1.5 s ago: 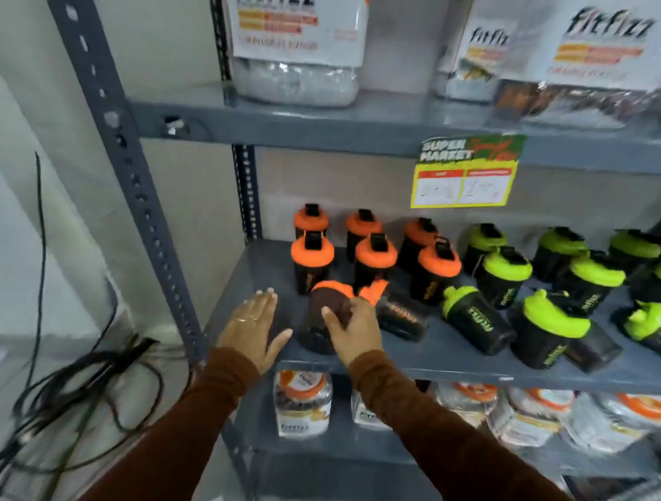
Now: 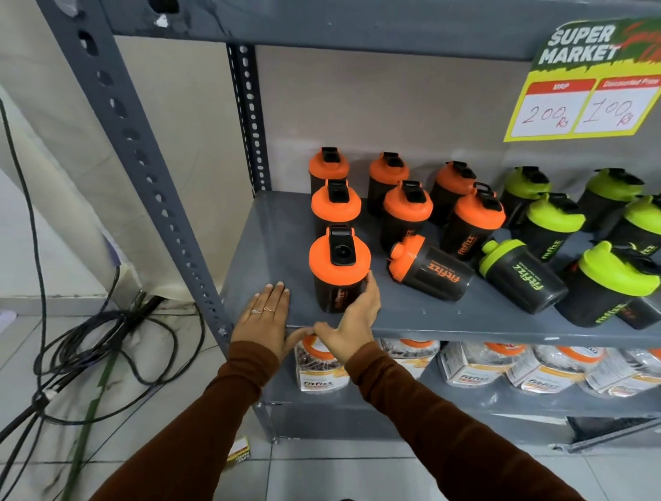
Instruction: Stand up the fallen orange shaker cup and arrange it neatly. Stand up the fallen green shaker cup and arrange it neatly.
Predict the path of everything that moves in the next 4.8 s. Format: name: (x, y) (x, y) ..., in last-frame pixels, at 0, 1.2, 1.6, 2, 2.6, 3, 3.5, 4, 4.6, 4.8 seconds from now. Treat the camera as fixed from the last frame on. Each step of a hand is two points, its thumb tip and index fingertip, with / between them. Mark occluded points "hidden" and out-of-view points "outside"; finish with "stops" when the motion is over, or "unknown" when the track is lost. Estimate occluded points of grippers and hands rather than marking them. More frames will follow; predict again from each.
orange-lidded shaker cup: (638, 310) (638, 310) (638, 310) (638, 310) (638, 310) (638, 310) (638, 310) (638, 278) outside outside
green-lidded shaker cup: (522, 275) (522, 275) (522, 275) (511, 264) (602, 236) outside outside outside stops
left hand: (309, 315)/(277, 312) (319, 318)/(282, 304) (350, 350)/(316, 336) (488, 355)/(469, 325) (507, 326)/(459, 328) (505, 326)/(452, 329) (509, 327)/(452, 329) stops
right hand: (311, 324)/(362, 273) (392, 282)/(441, 259) (447, 301)/(469, 271) (494, 280)/(529, 232) (589, 243)/(635, 196) outside outside (623, 307)/(651, 263) outside outside

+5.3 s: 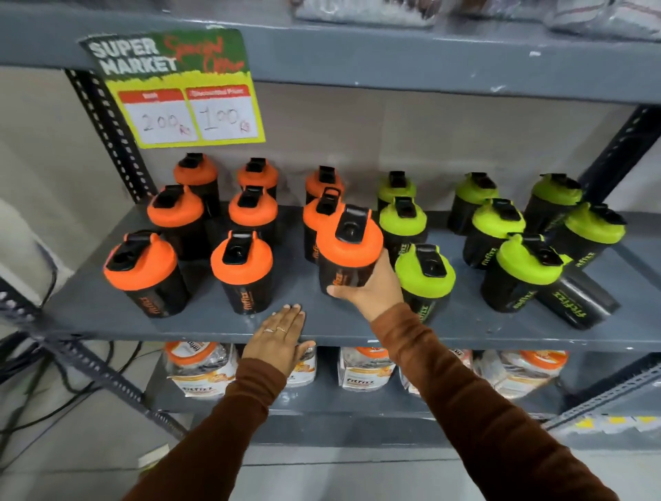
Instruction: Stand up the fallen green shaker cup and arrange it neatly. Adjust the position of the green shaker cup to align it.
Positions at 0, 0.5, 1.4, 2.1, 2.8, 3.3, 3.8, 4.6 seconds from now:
orange-lidded shaker cup: (348, 251) (342, 275) (334, 275) stops
green-lidded shaker cup: (521, 273) (521, 273) (521, 273) (521, 273) (526, 274) (538, 287) stops
green-lidded shaker cup: (576, 296) (576, 296) (548, 283) (606, 283) (603, 285) (611, 290) (612, 291) (615, 293)
left hand: (310, 327)/(293, 335) (309, 342)/(295, 325) (505, 343)/(467, 331) (509, 335)/(465, 320) (532, 311)/(499, 279) (540, 327)/(507, 293) (531, 331)/(502, 297) (530, 331)/(502, 297)
right hand: (326, 290)/(361, 244) (328, 321)/(358, 274) (561, 315)/(593, 271) (592, 304)/(634, 293) (594, 316)/(621, 299) (601, 330)/(627, 302) (608, 333)/(628, 314) (608, 336)/(624, 312)

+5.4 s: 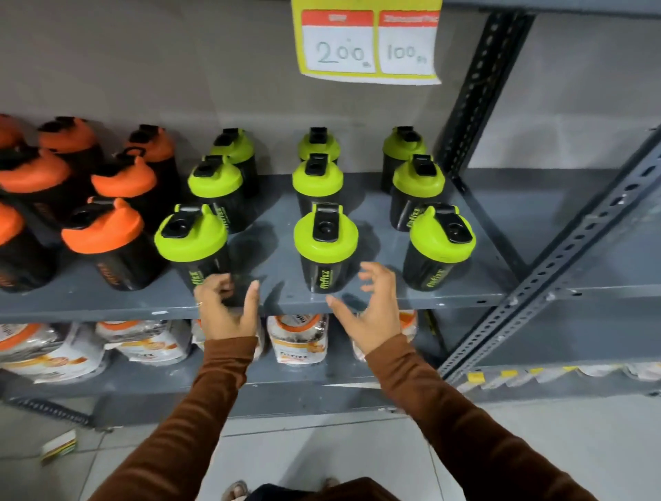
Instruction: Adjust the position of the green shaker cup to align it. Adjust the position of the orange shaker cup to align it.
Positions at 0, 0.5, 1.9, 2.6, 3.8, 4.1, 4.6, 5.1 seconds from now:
orange-lidded shaker cup: (112, 244) (112, 244) (112, 244) (112, 244) (31, 255) (23, 258) stops
left hand: (260, 281)/(233, 273) (221, 291)/(165, 244) (224, 298)/(196, 261) (130, 302)/(111, 289) (26, 296)/(9, 258) (20, 298)/(4, 263) (18, 306)/(6, 267) (22, 307)/(10, 268)
right hand: (326, 296)/(357, 261) (302, 284)/(339, 248) (297, 289)/(335, 252) (167, 303)/(190, 292) (83, 287)/(137, 254) (73, 297)/(128, 259) (93, 304)/(136, 259) (96, 303)/(135, 260)

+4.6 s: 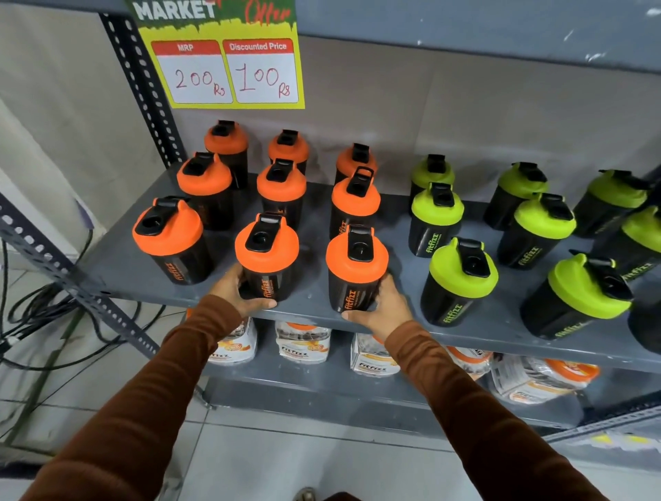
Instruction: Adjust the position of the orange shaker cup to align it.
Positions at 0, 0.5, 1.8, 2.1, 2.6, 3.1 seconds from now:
left hand: (275, 305)/(260, 267) (274, 305)/(259, 267) (193, 283)/(176, 242) (191, 280)/(181, 247) (186, 287)/(180, 255) (184, 288)/(179, 256)
right hand: (341, 314)/(367, 275) (341, 314)/(364, 275) (252, 285)/(305, 255) (243, 294)/(301, 256) (248, 301)/(289, 271) (250, 301)/(288, 274)

